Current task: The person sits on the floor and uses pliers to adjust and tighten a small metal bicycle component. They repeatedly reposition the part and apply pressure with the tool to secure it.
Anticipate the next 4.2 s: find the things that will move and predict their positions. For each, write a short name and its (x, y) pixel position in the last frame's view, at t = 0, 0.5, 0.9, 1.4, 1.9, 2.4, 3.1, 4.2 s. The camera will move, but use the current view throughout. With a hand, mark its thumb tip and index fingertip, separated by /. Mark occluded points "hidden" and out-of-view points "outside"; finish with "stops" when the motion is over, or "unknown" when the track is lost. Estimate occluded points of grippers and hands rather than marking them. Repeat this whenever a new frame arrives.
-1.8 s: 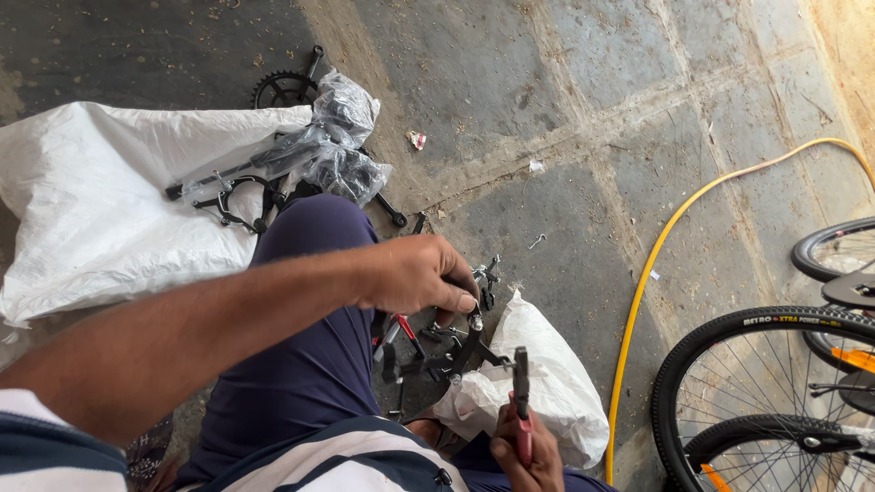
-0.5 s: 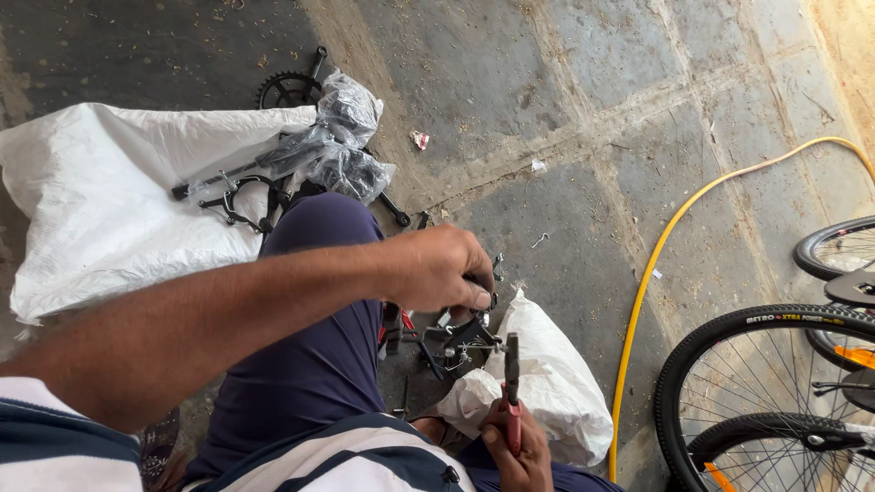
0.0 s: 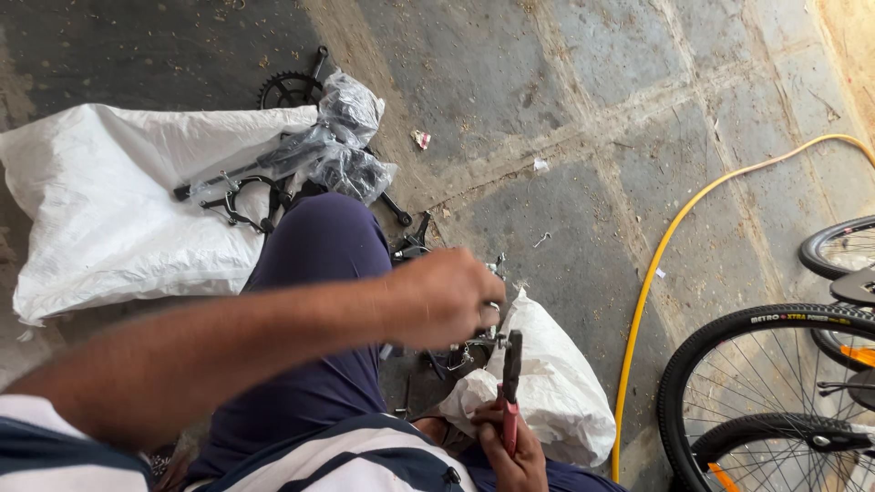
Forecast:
red-handled pliers: (510, 390) (509, 388) (700, 429) (574, 429) (515, 425) (572, 415) (531, 410) (517, 418)
left hand: (493, 315)/(488, 319) (484, 323)/(482, 331) (490, 319)/(488, 305) (480, 322)/(487, 308) (478, 328)/(486, 314) (484, 339)/(487, 332) (494, 305)/(487, 312) (495, 334)/(492, 331)
right hand: (488, 429)/(482, 422) (491, 433)/(483, 427) (599, 410)/(610, 399) (549, 420)/(560, 412) (522, 414)/(532, 404) (534, 421)/(542, 411) (506, 443)/(502, 421) (493, 443)/(504, 417)

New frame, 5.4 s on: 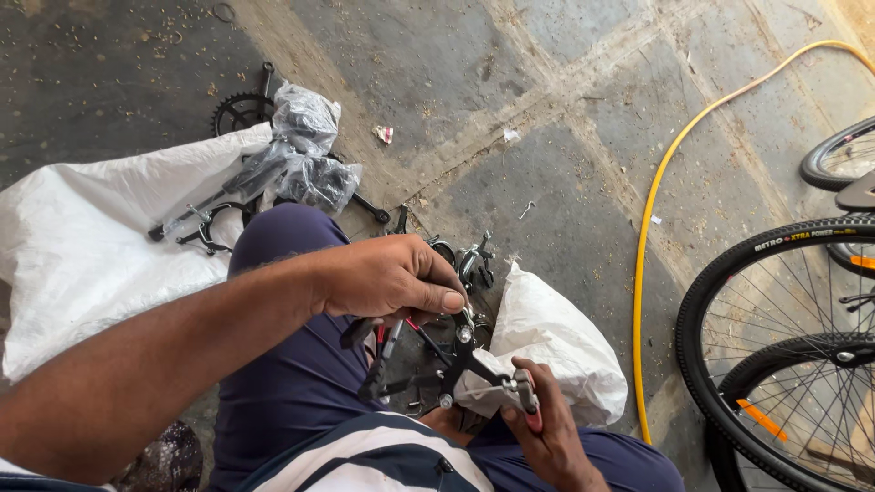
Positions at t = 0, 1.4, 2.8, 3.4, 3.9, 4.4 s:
red-handled pliers: (528, 400) (528, 387) (522, 383) (523, 394) (527, 386) (514, 341)
black brake caliper: (444, 348) (455, 336) (451, 333) (447, 343) (452, 335) (443, 320)
left hand: (463, 305)/(463, 319) (480, 290)/(475, 300) (471, 290)/(461, 287) (474, 298)/(468, 308) (482, 299)/(472, 296) (485, 353)/(473, 342)
right hand: (507, 406)/(518, 362) (501, 401)/(503, 374) (492, 411)/(498, 407) (494, 400)/(503, 376) (495, 407)/(501, 406) (490, 404)/(489, 408)

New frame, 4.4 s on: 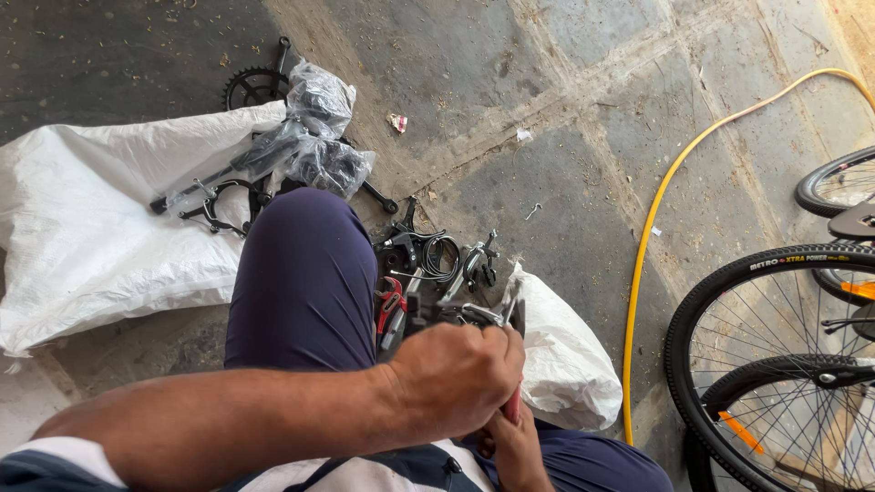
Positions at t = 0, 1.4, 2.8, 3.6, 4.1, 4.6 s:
red-handled pliers: (515, 342) (580, 368) (516, 384) (509, 373) (512, 379) (479, 349)
black brake caliper: (458, 318) (475, 304) (430, 318) (459, 309) (454, 312) (442, 264)
left hand: (499, 355)/(486, 343) (490, 306)/(462, 303) (433, 281)/(437, 296) (461, 306)/(463, 291) (453, 297)/(455, 292) (445, 257)/(442, 249)
right hand: (487, 403)/(485, 407) (560, 391)/(555, 368) (498, 407)/(500, 370) (482, 406)/(490, 405) (489, 413)/(495, 410) (447, 347)/(451, 345)

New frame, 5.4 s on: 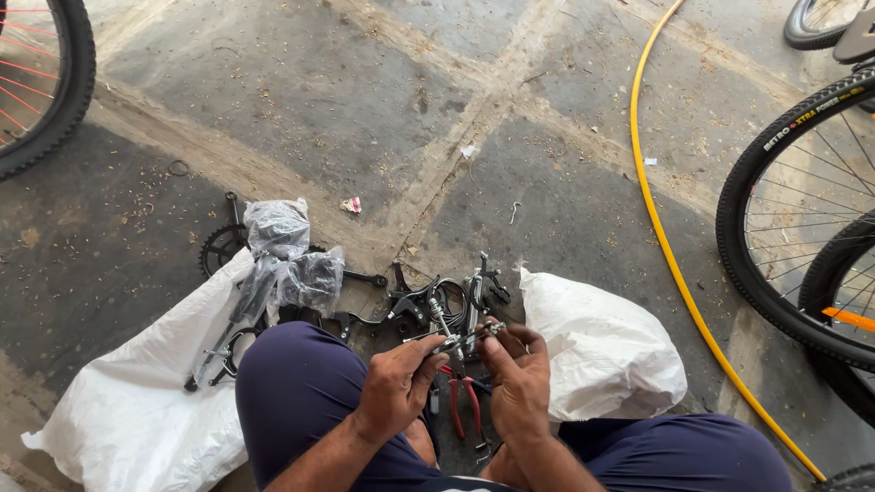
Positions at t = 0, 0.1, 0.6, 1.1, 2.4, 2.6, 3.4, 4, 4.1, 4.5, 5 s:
red-handled pliers: (462, 390) (462, 390) (462, 390) (462, 390) (462, 390) (462, 390) (462, 390) (459, 378) (471, 368) (557, 369) (530, 356)
black brake caliper: (457, 342) (456, 340) (457, 341) (455, 342) (455, 345) (457, 345) (409, 292) (410, 278) (415, 282) (438, 314) (450, 326)
left hand: (445, 357)/(442, 337) (444, 358)/(441, 338) (445, 360)/(442, 340) (446, 362)/(442, 340) (448, 366)/(444, 342) (447, 365)/(443, 342) (414, 291)/(405, 289) (428, 277)/(417, 278) (432, 281)/(419, 278) (451, 328)/(439, 305) (460, 351)/(454, 334)
right hand: (491, 335)/(505, 314) (487, 335)/(498, 313) (486, 338)/(496, 317) (490, 338)/(496, 322) (489, 336)/(493, 328) (491, 334)/(500, 333) (454, 396)/(476, 361) (459, 373)/(466, 389) (484, 381)/(483, 379) (575, 413)/(562, 383) (568, 392)/(557, 350)

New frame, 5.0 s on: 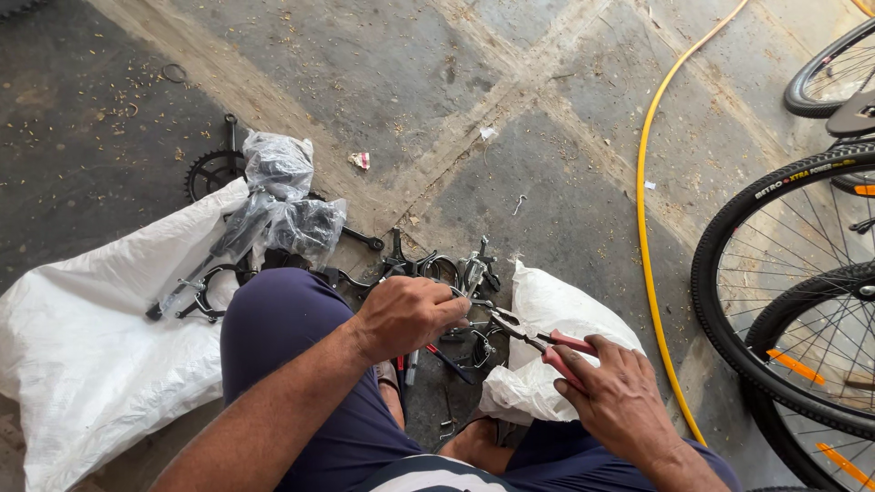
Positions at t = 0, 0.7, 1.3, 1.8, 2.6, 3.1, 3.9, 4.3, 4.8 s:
red-handled pliers: (536, 343) (538, 376) (543, 358) (538, 368) (549, 347) (529, 278) (487, 321) (432, 341) (408, 369)
black brake caliper: (459, 299) (461, 316) (462, 311) (465, 323) (447, 279) (450, 289) (412, 254) (403, 243) (280, 218)
left hand: (465, 326)/(462, 308) (469, 335)/(469, 324) (469, 326)/(463, 300) (470, 339)/(464, 317) (459, 286)/(455, 284) (447, 281)/(448, 289) (414, 237)/(413, 255) (397, 223)/(402, 240) (303, 220)/(293, 206)
right hand: (556, 384)/(551, 343) (552, 414)/(561, 421) (559, 409)/(558, 365) (557, 413)/(549, 372) (543, 389)/(537, 371) (499, 318)/(494, 312) (473, 353)/(466, 350) (422, 367)/(431, 371) (392, 373)/(399, 353)

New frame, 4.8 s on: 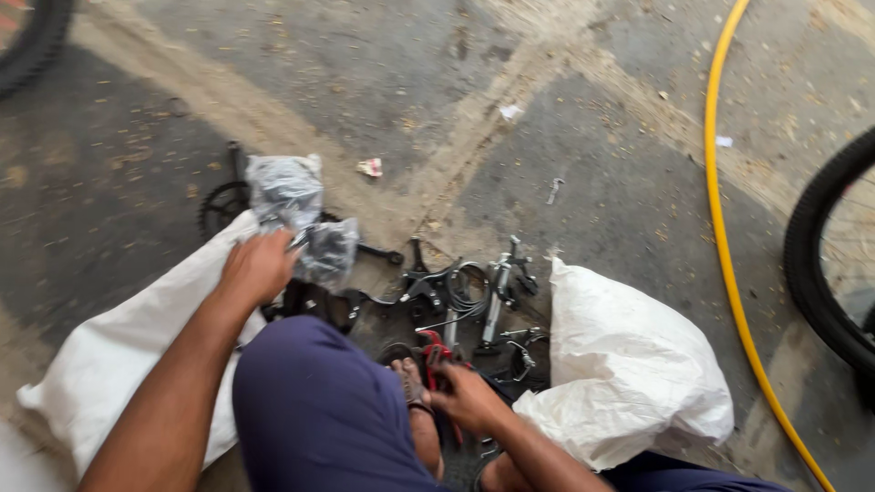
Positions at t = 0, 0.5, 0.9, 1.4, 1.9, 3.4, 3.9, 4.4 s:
red-handled pliers: (446, 383) (464, 403) (464, 403) (464, 403) (464, 403) hidden hidden hidden
black brake caliper: (290, 246) (276, 265) stops
black brake caliper: (514, 271) (516, 272) (520, 295) (478, 403) (489, 429) (503, 433) hidden hidden
left hand: (309, 250)/(299, 234) (226, 322)/(229, 318) (476, 367)/(438, 289) (476, 407)/(490, 368) (500, 467)/(496, 388) (500, 483)/(503, 413) unknown
right hand: (424, 395)/(433, 368) (494, 300)/(491, 286) (503, 331)/(509, 312) (518, 411)/(522, 383) (540, 397)/(534, 370) (555, 400)/(565, 397) unknown

